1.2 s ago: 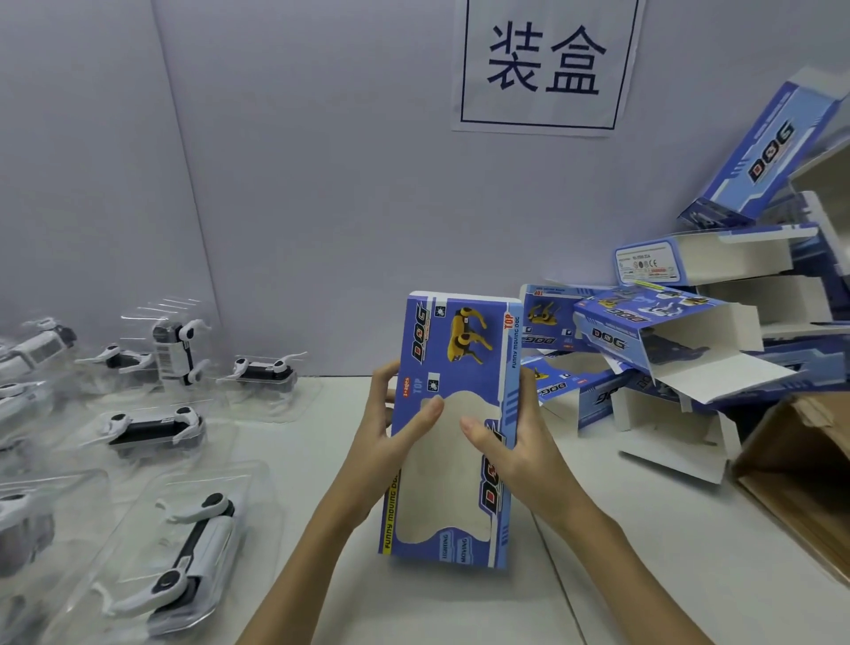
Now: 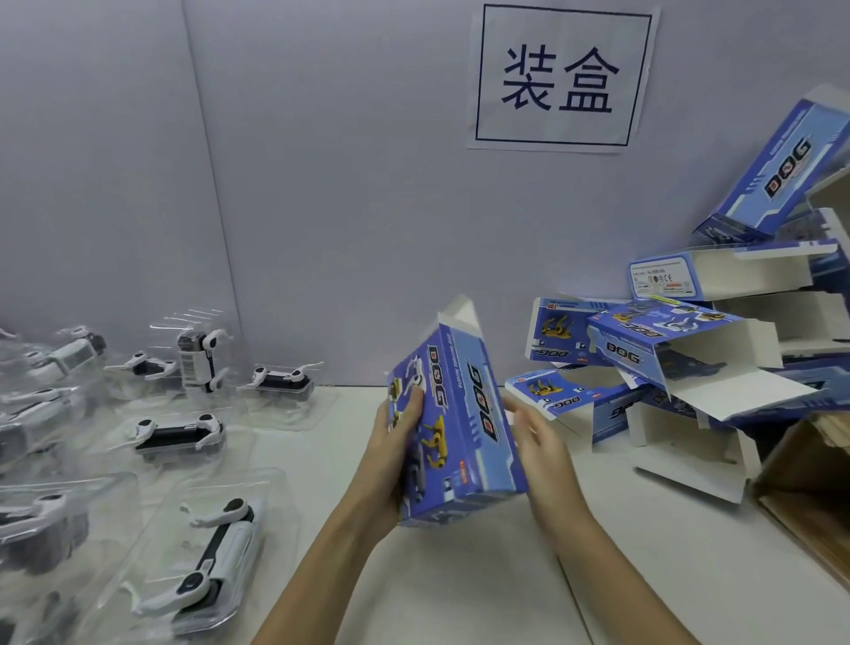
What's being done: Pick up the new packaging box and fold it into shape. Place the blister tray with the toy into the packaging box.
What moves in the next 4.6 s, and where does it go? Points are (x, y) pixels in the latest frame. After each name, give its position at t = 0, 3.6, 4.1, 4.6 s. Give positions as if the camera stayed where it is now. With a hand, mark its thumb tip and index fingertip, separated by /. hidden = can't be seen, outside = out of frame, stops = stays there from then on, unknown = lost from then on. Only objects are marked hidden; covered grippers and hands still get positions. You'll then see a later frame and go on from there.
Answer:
blue DOG packaging box: (454, 423) (390, 443) (329, 466) (353, 420)
clear blister tray with toy dog: (210, 559) (421, 279) (498, 406) (484, 464)
left hand: (426, 393)/(430, 396) (424, 521)/(452, 472) (379, 451)/(413, 399) (387, 425)/(404, 365)
right hand: (512, 409)/(492, 397) (400, 306)/(460, 279) (483, 388)/(530, 389) (454, 441)/(506, 436)

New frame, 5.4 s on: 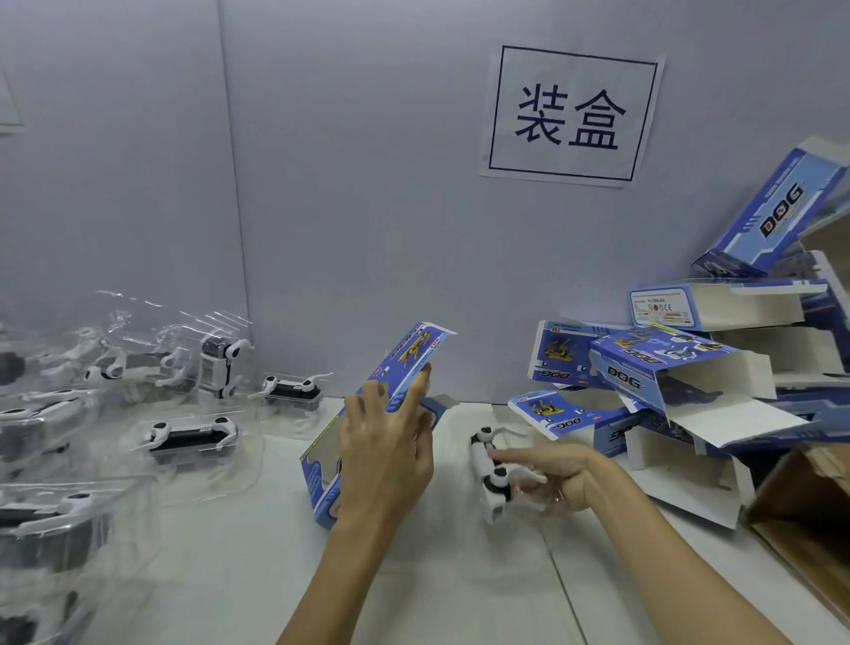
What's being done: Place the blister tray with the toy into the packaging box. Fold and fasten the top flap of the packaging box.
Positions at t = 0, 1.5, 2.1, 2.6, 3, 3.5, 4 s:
blue DOG packaging box: (369, 432) (422, 427) (460, 414) (459, 430) (461, 438) (461, 446) (464, 451)
clear blister tray with toy dog: (497, 476) (520, 349) (489, 332) (455, 414) (454, 457) (454, 477) (457, 484)
left hand: (421, 422)/(420, 373) (456, 457)/(490, 408) (453, 422)/(404, 404) (469, 425)/(419, 433) (444, 418)/(423, 378) (450, 414)/(427, 384) (450, 407)/(437, 392)
right hand: (484, 461)/(504, 469) (539, 380)/(514, 374) (491, 365)/(492, 353) (516, 348)/(490, 369) (526, 372)/(502, 367) (529, 372)/(492, 361) (499, 389)/(483, 423)

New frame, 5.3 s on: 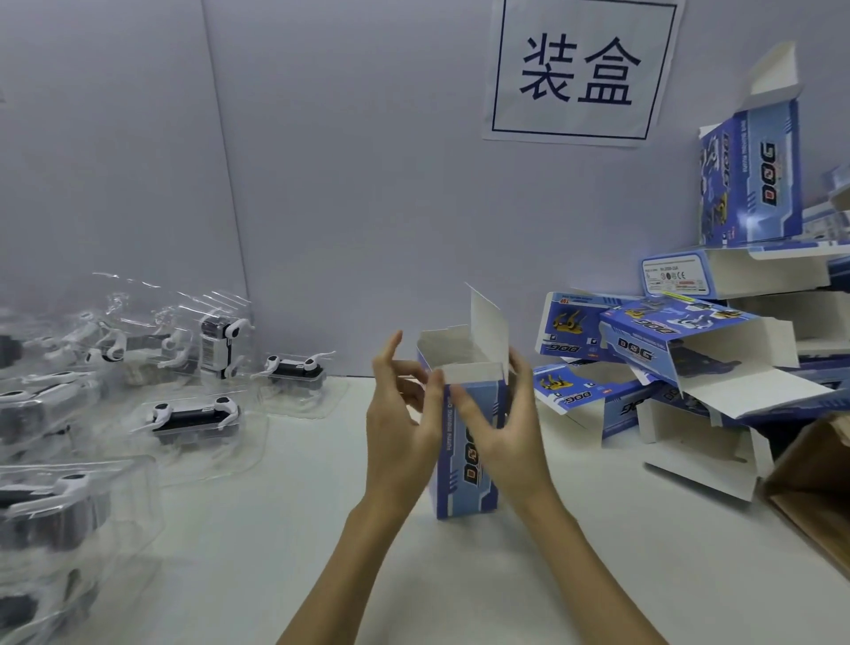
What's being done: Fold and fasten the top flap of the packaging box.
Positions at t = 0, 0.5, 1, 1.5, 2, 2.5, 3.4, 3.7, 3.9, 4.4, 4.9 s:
blue DOG packaging box: (464, 426) (465, 454) (466, 450) (468, 455) (468, 459) (468, 458) (423, 413) (429, 424) (426, 424) stops
left hand: (435, 366)/(408, 330) (455, 405)/(428, 361) (465, 399)/(431, 375) (429, 384)/(422, 362) (432, 380)/(423, 379) (447, 375)/(442, 379) (483, 451)/(428, 346) (481, 470)/(448, 355) (483, 469)/(445, 354) stops
right hand: (454, 383)/(494, 342) (516, 388)/(503, 377) (531, 369)/(502, 363) (518, 363)/(531, 359) (518, 365)/(502, 379) (504, 379)/(487, 381) (481, 376)/(475, 351) (479, 380)/(490, 366) (479, 377)/(481, 353) (480, 381)/(478, 357) (484, 383)/(472, 349)

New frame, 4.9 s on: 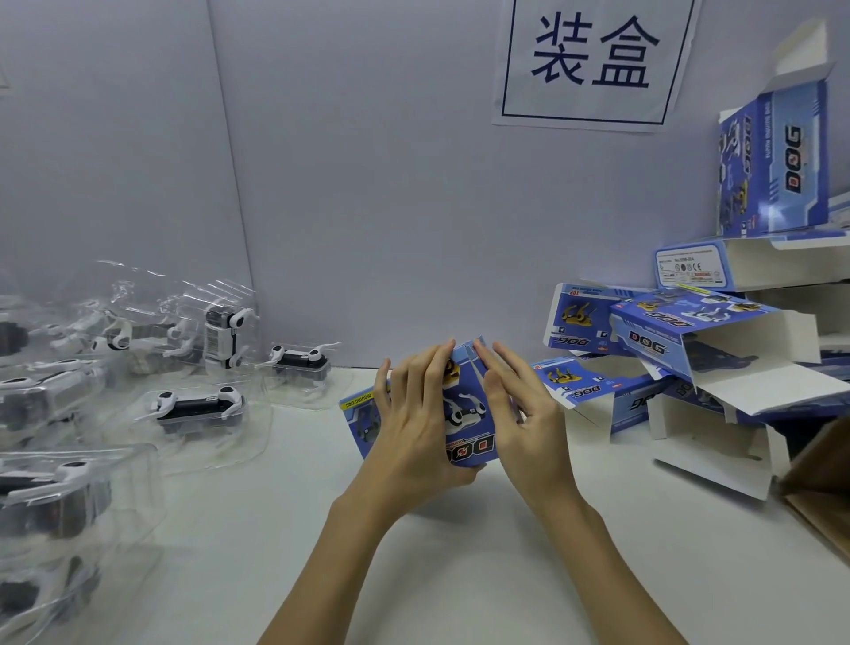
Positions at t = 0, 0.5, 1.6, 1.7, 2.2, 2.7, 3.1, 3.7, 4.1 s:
blue DOG packaging box: (425, 415) (418, 408) (408, 396) (409, 396) (408, 396) (487, 435) (434, 425) (456, 391) (466, 386)
clear blister tray with toy dog: hidden hidden hidden hidden hidden hidden (436, 444) (460, 389) (469, 385)
left hand: (491, 456)/(447, 345) (473, 451)/(462, 335) (464, 436)/(441, 339) (465, 435)/(442, 346) (462, 436)/(438, 350) (481, 479)/(463, 399) (361, 372)/(397, 393) (394, 370)/(417, 377) (403, 366)/(385, 346)
right hand: (491, 375)/(479, 339) (473, 377)/(458, 336) (456, 399)/(464, 350) (456, 398)/(462, 352) (456, 399)/(454, 353) (552, 371)/(528, 408) (473, 409)/(470, 396) (523, 371)/(501, 362) (535, 371)/(533, 350)

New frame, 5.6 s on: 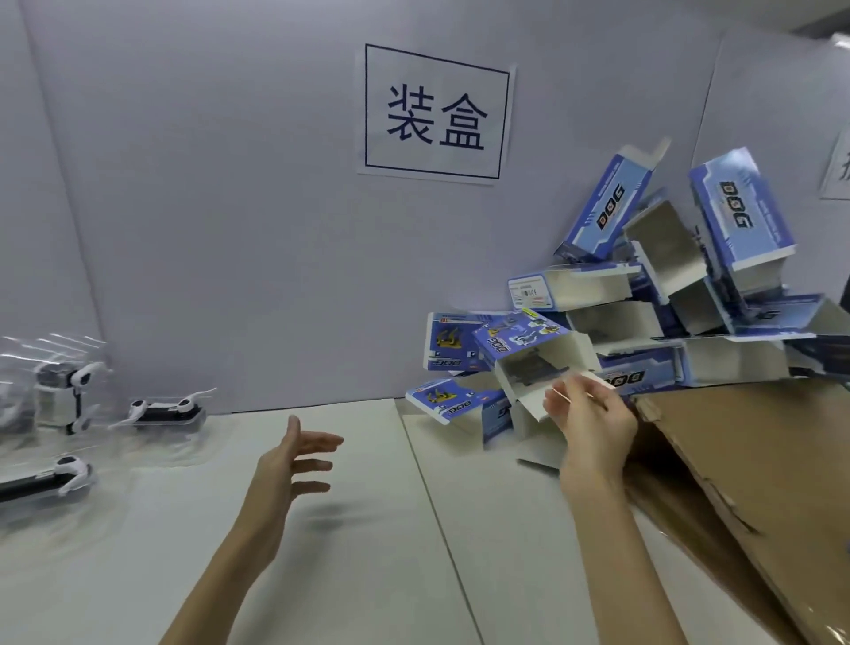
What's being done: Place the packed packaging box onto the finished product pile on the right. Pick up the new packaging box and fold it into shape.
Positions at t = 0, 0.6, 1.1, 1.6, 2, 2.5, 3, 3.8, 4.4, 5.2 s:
blue DOG packaging box: (534, 356) (518, 354) (329, 421) (361, 403) (344, 430) (339, 445) (320, 435) (334, 451) (332, 455) hidden
left hand: (293, 418)/(336, 445) (316, 428)/(338, 444) (354, 461)/(303, 374) (336, 438)/(273, 361) (348, 443)/(291, 366) (341, 430)/(297, 372) (314, 406)/(272, 372) (347, 459)/(297, 400) (328, 428)/(281, 373) unknown
right hand: (569, 380)/(570, 381) (503, 365)/(488, 378) (377, 389)/(381, 411) (390, 391)/(418, 345) (371, 415)/(390, 370) (359, 419)/(385, 371) (341, 436)/(369, 380) (379, 409)/(410, 361) (350, 432)/(392, 365) outside

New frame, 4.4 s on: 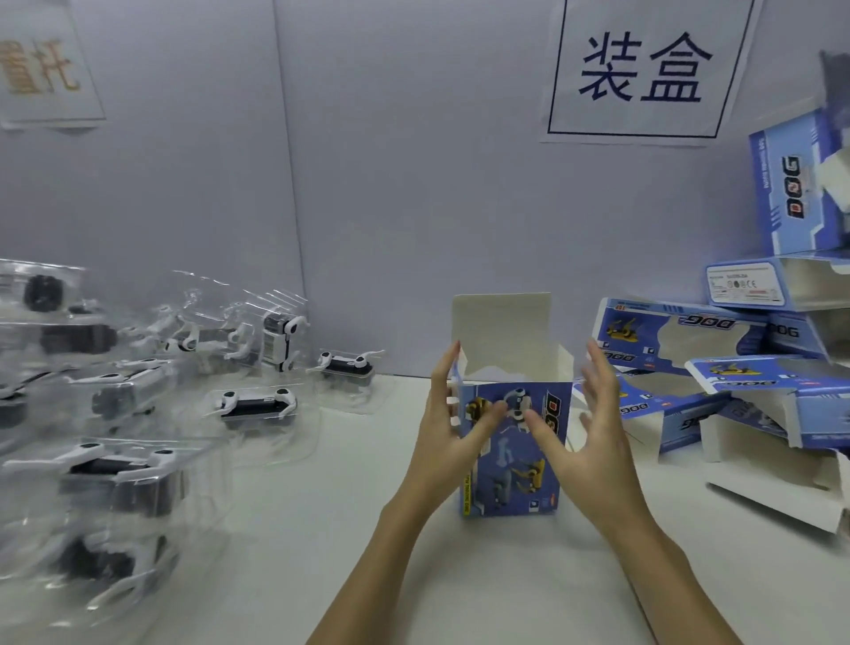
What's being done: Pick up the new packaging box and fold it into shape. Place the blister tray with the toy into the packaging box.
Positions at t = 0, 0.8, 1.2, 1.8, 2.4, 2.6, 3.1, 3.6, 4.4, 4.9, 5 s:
blue DOG packaging box: (511, 432) hidden hidden (410, 403) (405, 386) (428, 413) (443, 411) (451, 396) (485, 413) (485, 407) (486, 406)
clear blister tray with toy dog: (122, 481) (122, 481) (132, 483) (372, 272) (546, 394) (540, 433) (546, 452) (545, 481) (532, 499) (535, 488) (532, 484)
right hand: (527, 413)/(579, 348) (176, 478)/(162, 439) (188, 503)/(200, 453) (428, 308)/(447, 278) (564, 442)/(586, 432) (559, 470)/(569, 447) (546, 443)/(582, 421) (566, 466)/(565, 425) (551, 471)/(559, 434) (562, 469)/(567, 433) (559, 469)/(566, 434)

